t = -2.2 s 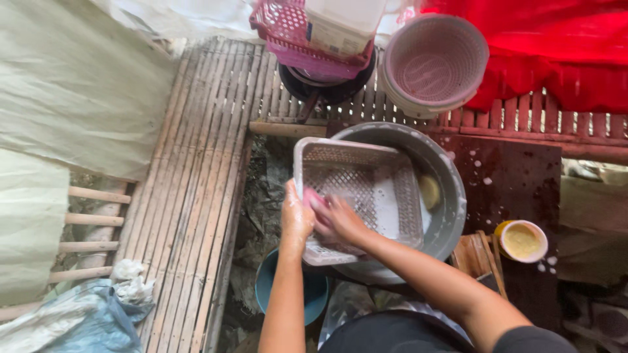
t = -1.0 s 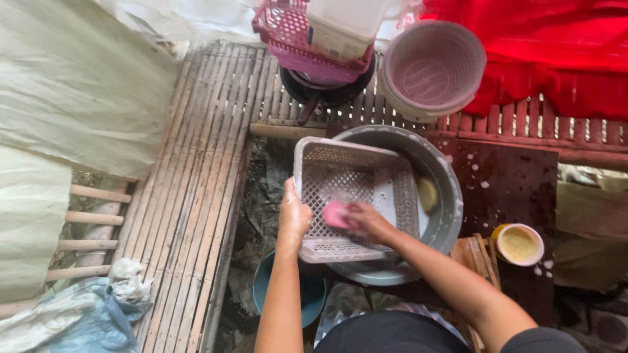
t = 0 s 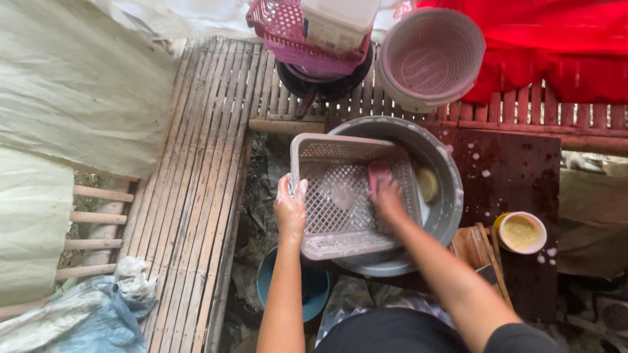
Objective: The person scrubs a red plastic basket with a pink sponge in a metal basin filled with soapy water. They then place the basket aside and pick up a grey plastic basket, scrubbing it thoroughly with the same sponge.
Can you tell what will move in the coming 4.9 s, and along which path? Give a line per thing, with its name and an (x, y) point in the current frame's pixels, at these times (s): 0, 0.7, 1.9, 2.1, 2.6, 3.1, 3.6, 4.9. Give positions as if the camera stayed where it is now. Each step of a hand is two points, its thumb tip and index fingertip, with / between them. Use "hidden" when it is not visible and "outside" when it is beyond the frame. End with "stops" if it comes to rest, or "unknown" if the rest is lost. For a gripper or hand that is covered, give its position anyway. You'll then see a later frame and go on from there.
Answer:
grey plastic basket: (353, 195) (353, 194) (348, 190) (347, 184) (348, 187) (349, 187) (339, 178) (348, 171)
pink scrub brush: (379, 179) (310, 195) (435, 236) stops
yellow sponge: (427, 183) (427, 183) (377, 186) (373, 187) (364, 188) (355, 190) (388, 189) hidden
left hand: (303, 181)/(290, 175) (299, 180)/(290, 173) (327, 205)/(310, 173) (321, 201)/(306, 170) (311, 202)/(301, 169) (308, 199)/(298, 168) (329, 194)/(324, 168) (330, 191)/(329, 162)
right hand: (376, 181)/(390, 179) (314, 206)/(322, 193) (374, 188)/(374, 186) (311, 196)/(315, 188) (322, 159)/(316, 164) (354, 191)/(354, 188) (386, 202)/(386, 194) (305, 216)/(298, 197)

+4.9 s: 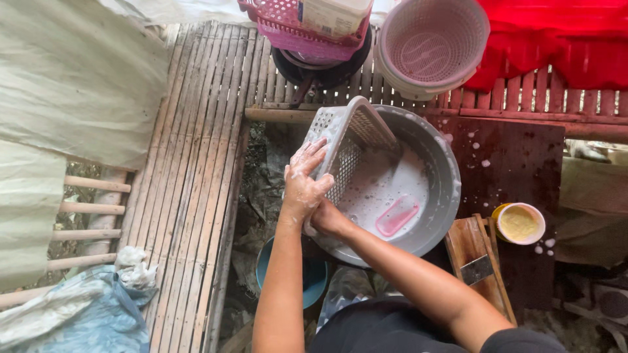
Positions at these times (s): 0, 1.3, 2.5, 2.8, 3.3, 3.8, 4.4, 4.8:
yellow sponge: hidden hidden hidden hidden hidden (364, 157) (325, 192) hidden
left hand: (327, 182)/(326, 153) (337, 184)/(335, 150) (336, 176)/(330, 141) (329, 176)/(321, 142) (327, 174)/(321, 139) (324, 179)/(318, 146) (324, 168)/(314, 140) (323, 172)/(314, 144)
right hand: (303, 207)/(297, 188) (367, 173)/(365, 167) (360, 143)/(361, 145) (328, 140)/(328, 134) (330, 127)/(324, 127) (358, 155)/(360, 148) (322, 201)/(322, 194) (322, 134)/(317, 130)

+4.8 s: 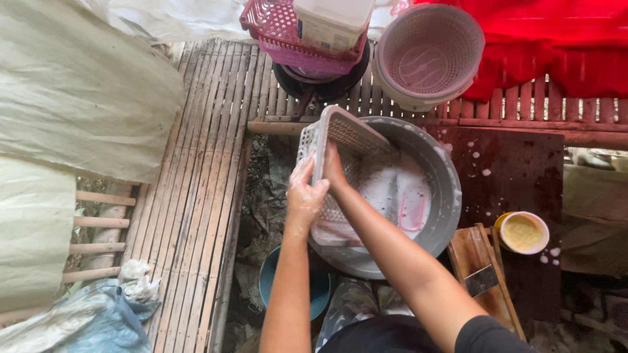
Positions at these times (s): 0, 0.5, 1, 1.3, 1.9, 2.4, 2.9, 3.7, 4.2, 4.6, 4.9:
grey plastic basket: (345, 175) (351, 175) (349, 174) (350, 174) (347, 180) (344, 192) (388, 150) (384, 131) (388, 130) (378, 122) (360, 134)
yellow sponge: hidden hidden hidden hidden (366, 217) (421, 173) (415, 143) (346, 209) (345, 214) (372, 200) (395, 189)
left hand: (324, 182)/(316, 154) (325, 186)/(321, 156) (320, 179)/(313, 152) (325, 184)/(321, 152) (314, 187)/(304, 155) (283, 217)/(269, 192) (337, 206)/(339, 204) (325, 184)/(323, 179) (323, 176)/(320, 169) (323, 191)/(315, 171) (303, 192)/(299, 170)
right hand: (323, 144)/(319, 140) (326, 139)/(321, 142) (305, 198)/(297, 196) (325, 151)/(322, 143) (372, 222)/(368, 215) (419, 178)/(427, 170) (424, 146)/(425, 140) (353, 217)/(351, 206) (351, 227)/(349, 211) (334, 213)/(336, 207) (388, 196)/(396, 194)

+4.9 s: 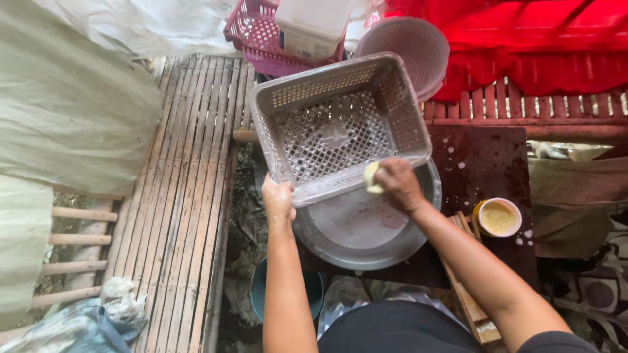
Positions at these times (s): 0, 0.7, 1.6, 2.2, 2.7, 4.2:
grey plastic basket: (339, 129) (334, 130) (329, 139) (324, 150) (323, 158) (377, 156)
yellow sponge: (374, 176) (364, 188) (410, 166) (392, 193) (403, 178) (317, 156)
left hand: (291, 186)/(285, 167) (269, 168)/(261, 142) (272, 172)/(281, 160) (286, 183)/(293, 181) (274, 183)/(285, 178) (300, 150)/(312, 151)
right hand: (369, 184)/(375, 180) (365, 192)/(365, 184) (402, 155)/(387, 161) (390, 200)/(391, 189) (396, 181)/(404, 177) (307, 166)/(311, 159)

